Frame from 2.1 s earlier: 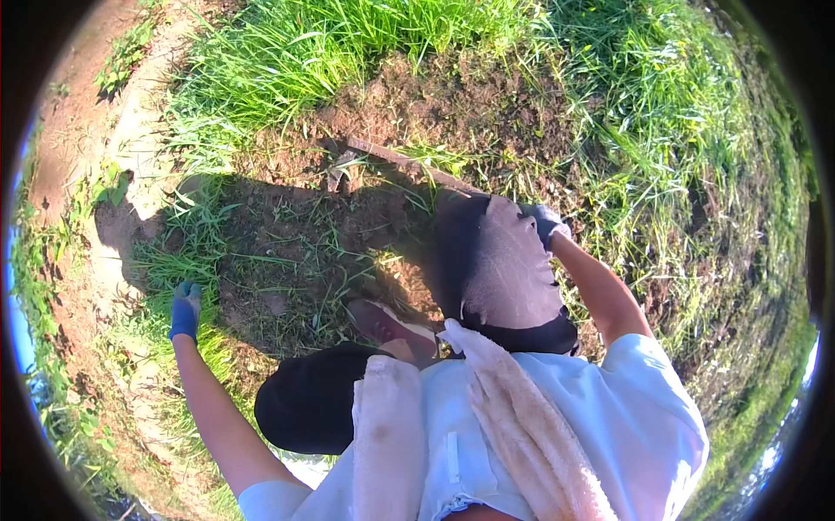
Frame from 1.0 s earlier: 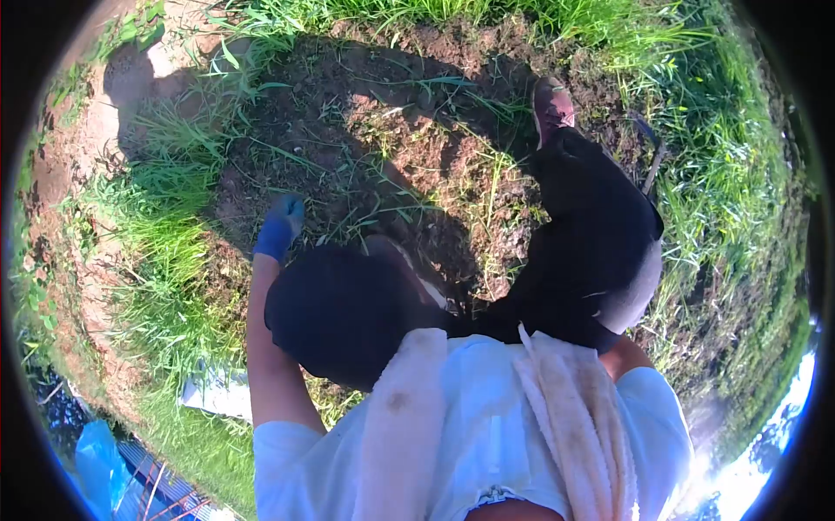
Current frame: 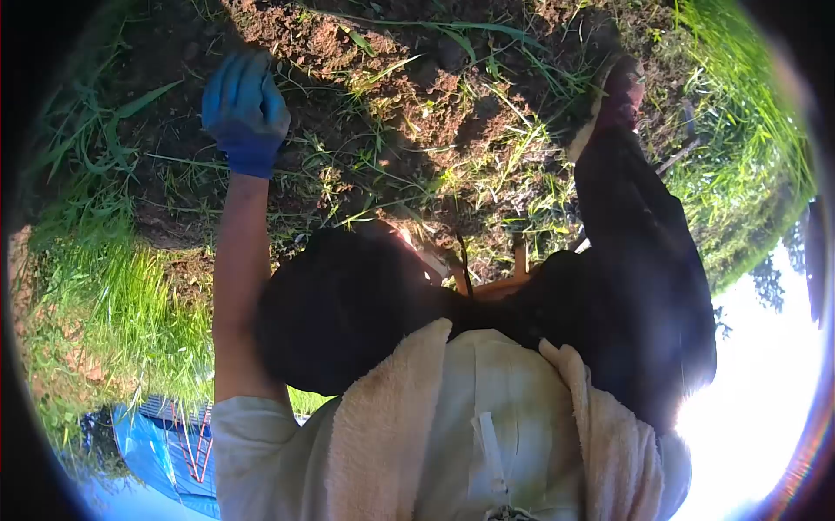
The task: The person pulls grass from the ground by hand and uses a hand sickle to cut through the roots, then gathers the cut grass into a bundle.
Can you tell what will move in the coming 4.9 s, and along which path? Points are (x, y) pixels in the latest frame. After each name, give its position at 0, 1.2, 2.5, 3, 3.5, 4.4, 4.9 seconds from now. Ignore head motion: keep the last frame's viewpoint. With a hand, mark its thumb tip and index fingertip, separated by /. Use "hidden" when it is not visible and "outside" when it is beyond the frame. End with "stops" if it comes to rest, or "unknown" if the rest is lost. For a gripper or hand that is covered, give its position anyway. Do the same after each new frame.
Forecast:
bunch of green grass: hidden hidden (742, 75) (718, 18) (679, 101) (696, 9) hidden
left hand: (263, 71)/(268, 53) (307, 235)/(299, 222) unknown
right hand: (637, 260)/(644, 233) (652, 169)/(651, 157) (638, 149)/(637, 137) (678, 13)/(679, 8) (643, 113)/(641, 106) (664, 5)/(654, 3) outside

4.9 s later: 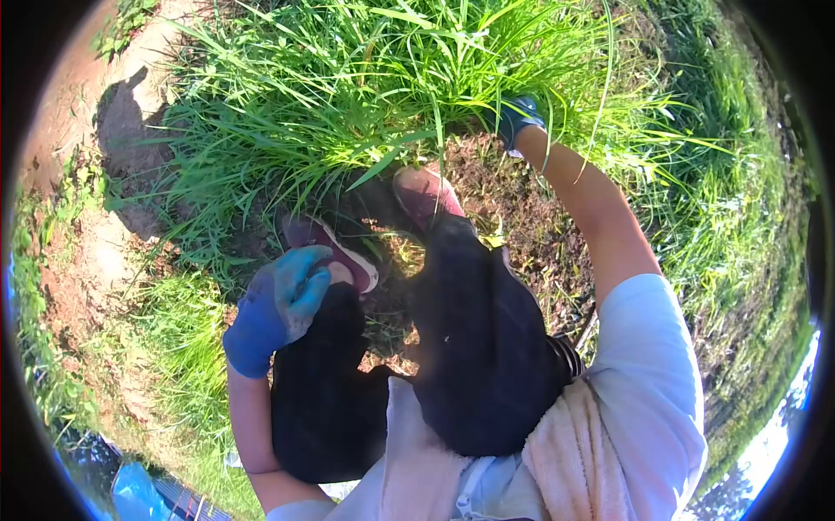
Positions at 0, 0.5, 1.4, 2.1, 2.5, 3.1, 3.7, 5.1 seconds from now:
bunch of green grass: (522, 94) (513, 102) (556, 197) (542, 163) (547, 108) (549, 221) (548, 145) (583, 137)
left hand: (324, 276)/(324, 254) (314, 282)/(315, 266) (322, 284)/(324, 263) (316, 286)/(318, 270) (315, 280)/(316, 260) (322, 284)/(329, 262) (320, 277)/(324, 258) (325, 282)/(329, 267)
right hand: (486, 111)/(496, 112) (484, 118)/(491, 119) (537, 238)/(533, 229) (510, 191)/(507, 187) (531, 128)/(536, 123) (515, 246)/(516, 241) (540, 178)/(542, 173) (586, 171)/(575, 154)

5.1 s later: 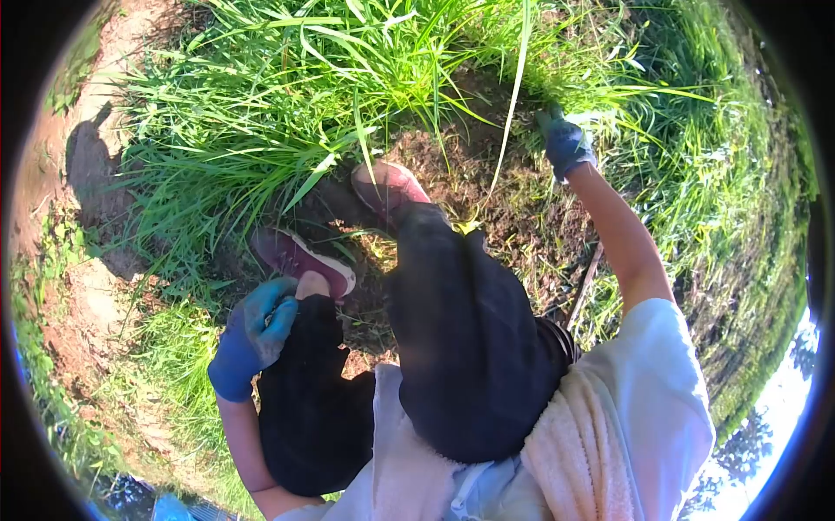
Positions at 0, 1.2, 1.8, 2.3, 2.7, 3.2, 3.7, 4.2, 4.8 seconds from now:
bunch of green grass: (548, 102) (684, 137) hidden hidden hidden hidden hidden hidden hidden
bunch of green grass: (528, 55) (528, 55) (528, 55) (537, 68) (548, 126) (532, 66) (515, 102) (536, 80) (496, 54)
right hand: (555, 137)/(541, 121) (689, 145)/(698, 144) (534, 146)/(531, 141) (535, 104)/(534, 86) (519, 156)/(513, 149) (539, 92)/(541, 90) (530, 114)/(519, 102) (550, 99)/(550, 97) (506, 93)/(497, 69)

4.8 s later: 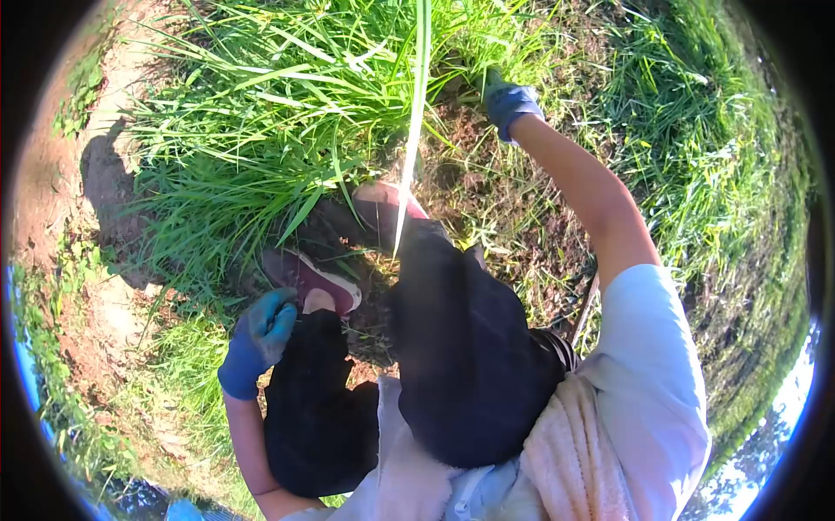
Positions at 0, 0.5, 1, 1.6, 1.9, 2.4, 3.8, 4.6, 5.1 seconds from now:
long-handled sickle: (591, 293) (591, 293) (591, 293) (591, 293) (612, 262) (648, 303) (639, 234) (658, 243) (654, 235)
bunch of green grass: (485, 68) (487, 186) (510, 67) (645, 178) (685, 168) hidden hidden hidden hidden
left hand: (289, 311)/(291, 300) (288, 318)/(290, 307) (285, 320)/(288, 308) (282, 316)/(282, 302) (267, 328)/(270, 313) (253, 333)/(253, 322) (251, 328)/(249, 332) stops
right hand: (498, 107)/(488, 83) (491, 202)/(490, 195) (520, 95)/(518, 90) (672, 219)/(668, 208) (588, 296)/(590, 295) (608, 315)/(608, 315) (598, 266)/(598, 266) (601, 278)/(599, 282) (600, 276)/(600, 278)

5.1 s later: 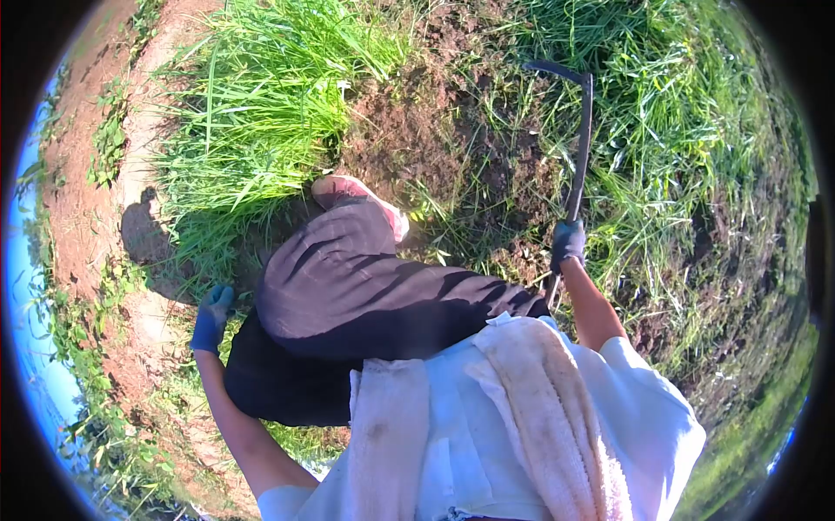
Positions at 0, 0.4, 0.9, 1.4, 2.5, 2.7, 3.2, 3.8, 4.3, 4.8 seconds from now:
long-handled sickle: (583, 146) (575, 152) (564, 155) (575, 164) (555, 193) (570, 177) (562, 206) (577, 129) stops
left hand: (229, 285)/(233, 290) (230, 288)/(235, 294) (230, 288)/(234, 295) (227, 303)/(232, 304) (228, 294)/(232, 297) (230, 294)/(234, 299) (232, 299)/(236, 300) (233, 299)/(240, 297) (240, 316)/(249, 316) (240, 308)/(248, 307)
right hand: (562, 217)/(565, 221) (557, 225)/(561, 230) (551, 227)/(557, 228) (569, 249)/(571, 251) (549, 270)/(551, 273) (556, 253)/(559, 256) (550, 276)/(554, 283) (497, 103)/(494, 91) (507, 80)/(506, 76) (495, 103)/(494, 94)

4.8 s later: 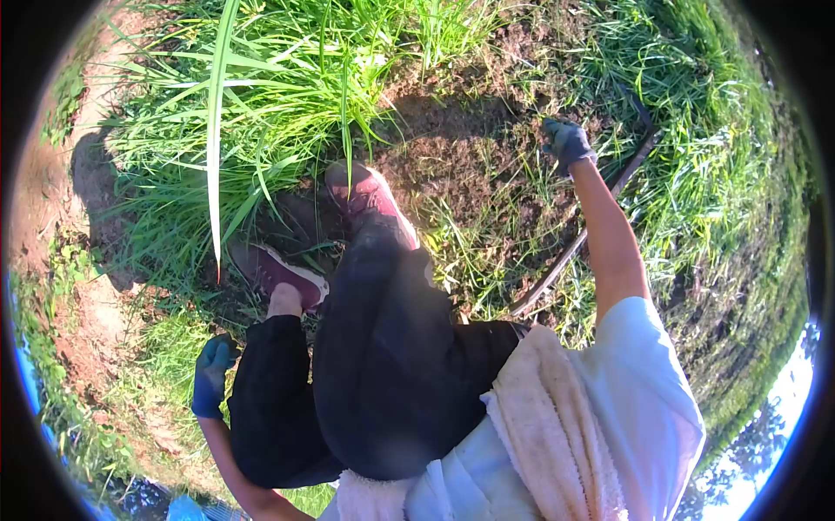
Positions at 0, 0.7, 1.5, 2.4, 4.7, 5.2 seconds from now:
long-handled sickle: (618, 185) (618, 185) (614, 201) (539, 155) (524, 183) (522, 163)
right hand: (544, 130)/(543, 118) (532, 112)/(531, 112) (566, 249)/(568, 251) (524, 240)/(529, 238) (526, 282)/(530, 279) (526, 262)/(529, 263)

